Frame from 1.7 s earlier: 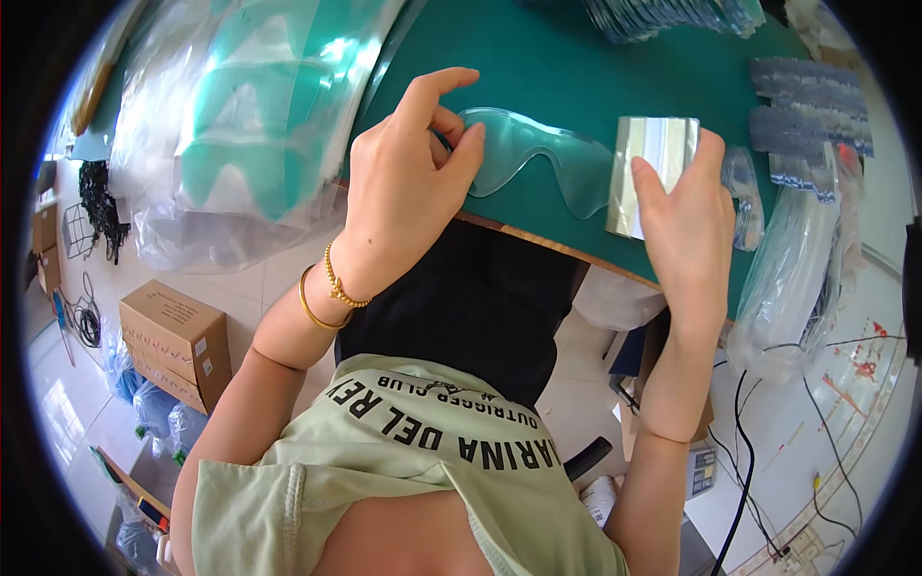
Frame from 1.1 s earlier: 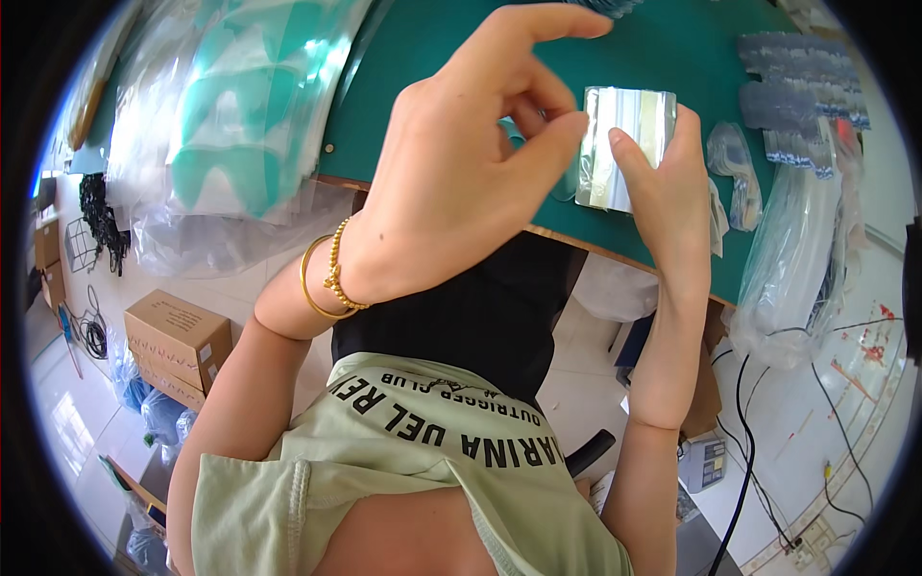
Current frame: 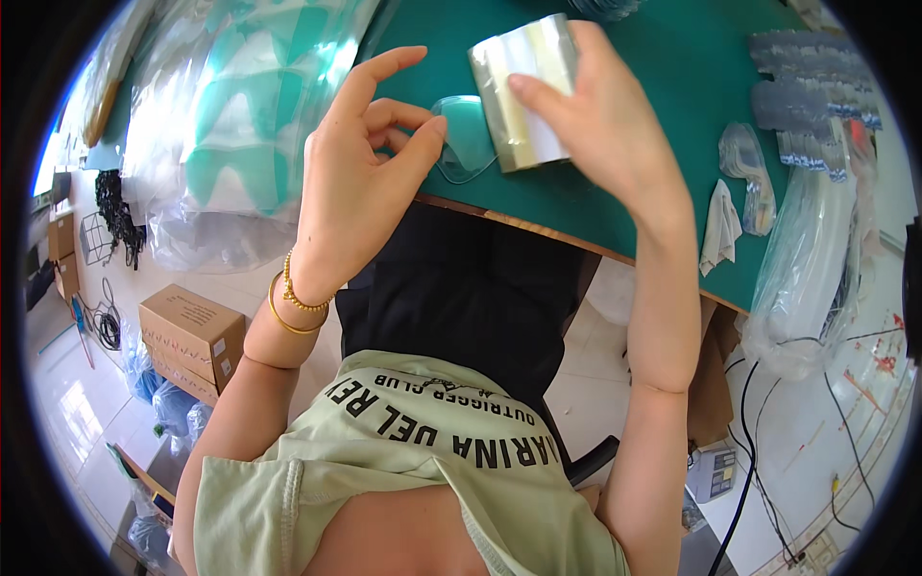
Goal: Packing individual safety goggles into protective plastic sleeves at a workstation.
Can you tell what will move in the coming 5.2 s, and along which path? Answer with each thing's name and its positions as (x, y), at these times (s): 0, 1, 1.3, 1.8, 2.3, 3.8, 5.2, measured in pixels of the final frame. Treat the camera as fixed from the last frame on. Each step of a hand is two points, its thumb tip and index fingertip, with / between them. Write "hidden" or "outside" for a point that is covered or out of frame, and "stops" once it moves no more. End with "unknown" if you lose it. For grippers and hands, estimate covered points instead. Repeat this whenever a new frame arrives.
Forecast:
tape-wrapped squeegee card: (527, 94) (548, 79) (496, 96) (685, 150) (479, 120) (659, 98) (659, 98)
white wiping cloth: (720, 228) (720, 228) (720, 228) (720, 228) (720, 228) (720, 228) (559, 136)
clear goggle lens: (475, 132) (475, 132) (475, 132) (475, 132) hidden outside outside
clear goggle lens: hidden hidden hidden hidden hidden (559, 121) (525, 127)
goggle-shaped protective film: (465, 130) (505, 128) (505, 128) (505, 128) hidden outside hidden
left hand: (438, 129)/(420, 62) (455, 133)/(434, 57) (435, 141)/(422, 74) (440, 150)/(428, 81) (422, 158)/(416, 91) unknown
right hand: (526, 78)/(565, 50) (531, 62)/(572, 36) (493, 79)/(531, 47) (691, 132)/(703, 121) (467, 112)/(495, 64) (582, 141)/(583, 102) (559, 122)/(569, 122)

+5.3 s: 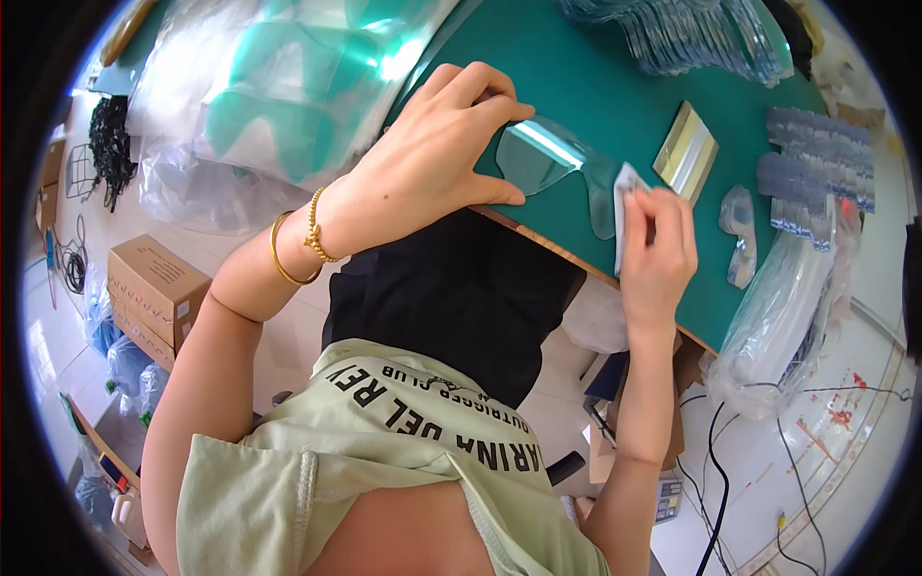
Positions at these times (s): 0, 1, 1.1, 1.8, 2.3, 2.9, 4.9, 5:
white wiping cloth: (624, 209) (715, 261) stops
goggle-shaped protective film: hidden hidden hidden outside hidden (596, 244) (572, 178) (573, 179)
clear plastic backing sheet: (295, 79) (353, 9) (354, 5) (337, 20) (344, 28) (296, 72) stops
left hand: (498, 189)/(523, 112) (267, 40)/(231, 9) (266, 27)/(232, 2) outside unknown
right hand: (621, 196)/(629, 198) (726, 207)/(730, 186) (715, 185)/(718, 162) outside unknown

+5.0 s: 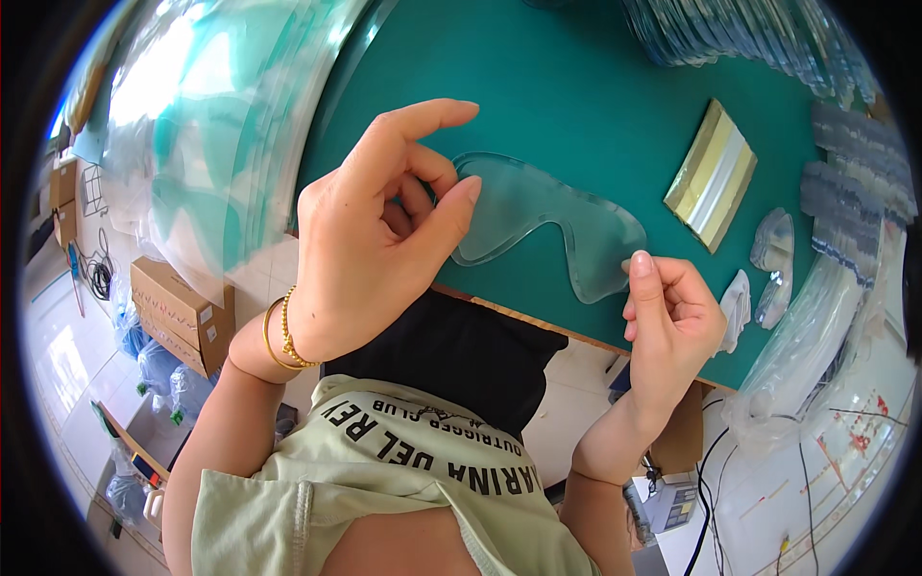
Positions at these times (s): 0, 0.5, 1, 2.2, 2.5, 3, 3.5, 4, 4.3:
tape-wrapped squeegee card: (710, 174) (710, 174) (703, 212) (636, 185) (666, 168) (623, 138) (546, 157) (587, 169) (542, 174)
clear goggle lens: (558, 212) (558, 212) (558, 212) (558, 212) (558, 212) (558, 212) (558, 212) (558, 212) (591, 202)
goggle-shaped protective film: (556, 216) (557, 212) (556, 207) (534, 202) (545, 214) (545, 214) (545, 214) (545, 214) (583, 205)
left hand: (458, 192)/(463, 111) (460, 186)/(467, 110) (469, 181)/(472, 111) (489, 203)/(495, 100) (449, 192)/(441, 109) (448, 190)/(443, 114) (439, 191)/(450, 113) (439, 191)/(455, 115) (427, 201)/(444, 121)
right hand: (642, 252)/(630, 268) (728, 204)/(753, 217) (700, 219)/(721, 195) (628, 195)/(659, 173) (667, 170)/(668, 151) (613, 144)/(636, 141) (544, 171)/(588, 150) (575, 180)/(608, 168) (522, 184)/(575, 170)

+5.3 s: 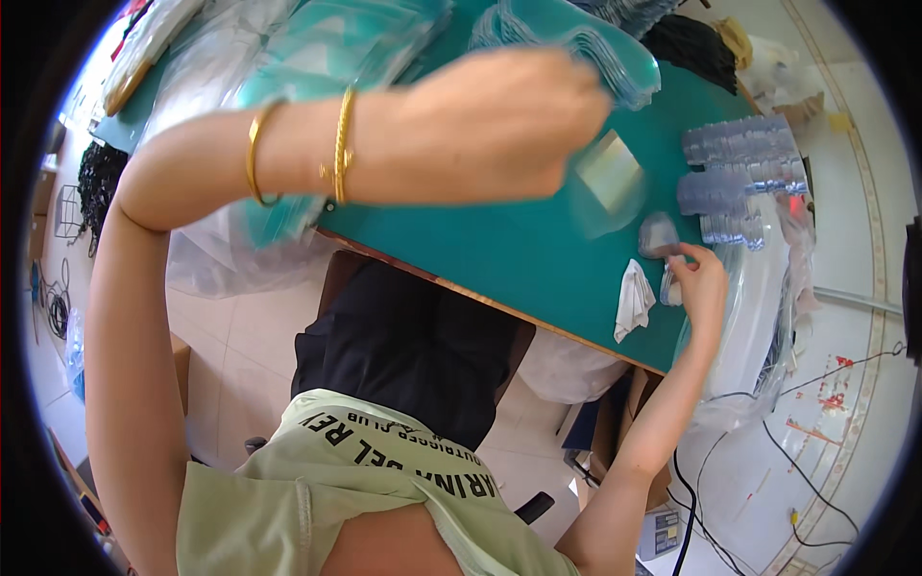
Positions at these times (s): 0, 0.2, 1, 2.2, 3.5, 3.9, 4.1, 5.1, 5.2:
white wiping cloth: (634, 300) (634, 300) (610, 281) (495, 251) (634, 285) stops
clear goggle lens: (598, 151) (626, 51) (632, 58) (632, 58) (632, 58) (632, 58) (632, 58) hidden hidden
clear goggle lens: (666, 251) (669, 225) (473, 223) (462, 219) (438, 224) stops
goggle-shaped protective film: (598, 151) (625, 51) hidden hidden hidden hidden hidden hidden hidden
goggle-shaped protective film: hidden hidden hidden hidden (319, 15) (278, 40) (248, 31) (310, 60) (440, 162)
clear plastic backing sheet: (310, 65) (310, 65) (310, 65) (310, 65) (281, 76) (237, 112) (238, 110) (266, 151) (266, 151)
left hand: (539, 144)/(564, 118) (618, 40)/(591, 5) (423, 253)/(432, 180) (411, 254)/(428, 190) (275, 32)/(271, 19) (244, 15)/(263, 11) (221, 17)/(240, 14) (265, 87)/(290, 91) (334, 187)/(329, 171)
right hand: (674, 260)/(684, 245) (678, 256)/(690, 236) (620, 266)/(623, 256) (506, 247)/(516, 248) (386, 42)/(365, 1) (258, 4)/outside outside (363, 124)/(412, 91) (519, 217)/(553, 184)

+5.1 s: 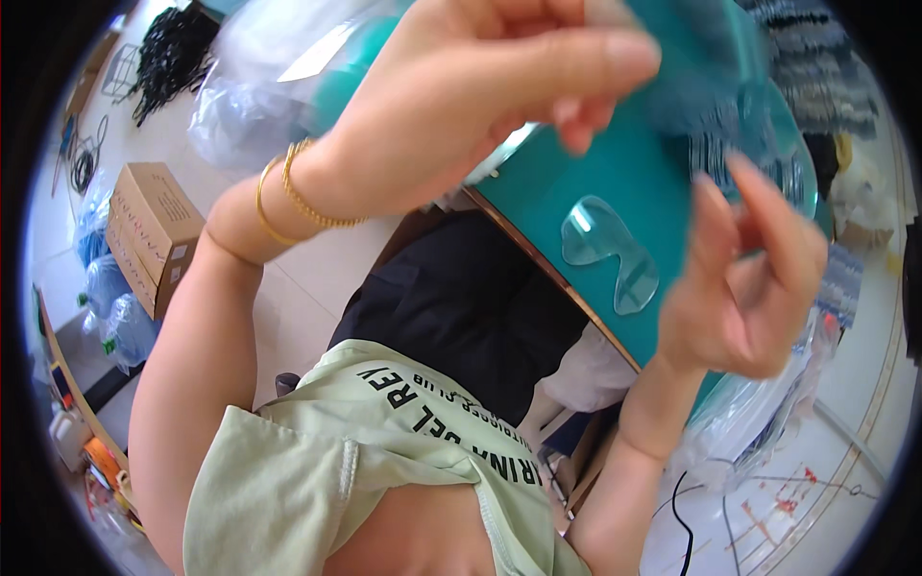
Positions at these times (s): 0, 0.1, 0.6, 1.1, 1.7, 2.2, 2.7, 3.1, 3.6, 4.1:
tape-wrapped squeegee card: (727, 245) (727, 245) (727, 245) (727, 245) (727, 245) (727, 245) (732, 240) (668, 286) (673, 307) (664, 277)
goggle-shaped protective film: (699, 86) (703, 244) (617, 320) (613, 262) (608, 262) (608, 261) (624, 254) (615, 248) (618, 251) (636, 253)
left hand: (635, 62)/(621, 73) (639, 228)/(614, 190) (584, 281)/(588, 274) (571, 221)/(601, 182) (569, 225)/(596, 179) (562, 222)/(594, 174) (577, 219)/(607, 175) (578, 217)/(607, 175) (576, 216)/(605, 175) (620, 247)/(657, 172)
right hand: (694, 186)/(735, 182) (726, 318)/(735, 284) (656, 355)/(651, 362) (651, 313)/(643, 323) (648, 314)/(640, 325) (660, 306)/(652, 327) (723, 230)/(750, 245) (665, 285)/(691, 282) (679, 303)/(689, 303) (662, 267)/(675, 260)

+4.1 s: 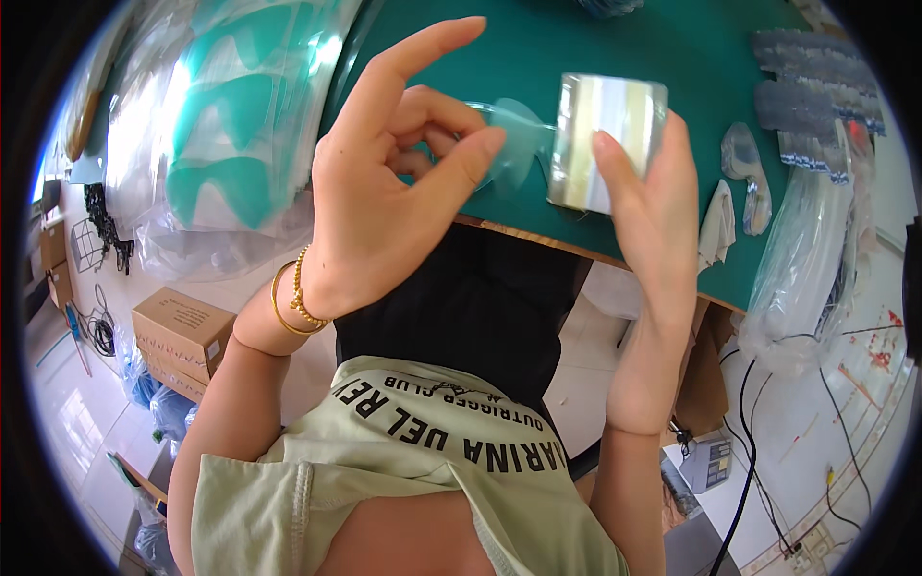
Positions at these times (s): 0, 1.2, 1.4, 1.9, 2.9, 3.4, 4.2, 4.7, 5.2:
tape-wrapped squeegee card: (608, 144) (489, 121) (552, 111) (686, 96) stops
white wiping cloth: (717, 226) (717, 226) (717, 226) (717, 226) (616, 189) (523, 167) (602, 171) (564, 166) (587, 149)
clear goggle lens: (530, 147) (530, 147) (530, 147) (549, 169) outside outside hidden hidden hidden
clear goggle lens: hidden hidden hidden (739, 159) (528, 136) (495, 134) (517, 136) stops
goggle-shaped protective film: (519, 137) (474, 146) (466, 148) (549, 168) outside hidden hidden hidden hidden
left hand: (485, 144)/(462, 29) (419, 156)/(415, 77) (362, 154)/(370, 79) (494, 142)/(500, 130) (476, 152)/(480, 65) (452, 186)/(457, 97) (447, 180)/(454, 98) stops
right hand: (596, 132)/(617, 117) (482, 124)/(528, 98) (545, 102)/(570, 91) (749, 174)/(760, 148) (694, 163)/(706, 146) (544, 168)/(545, 140) (607, 165)/(617, 172) (579, 167)/(588, 165) (594, 134)/(607, 151)

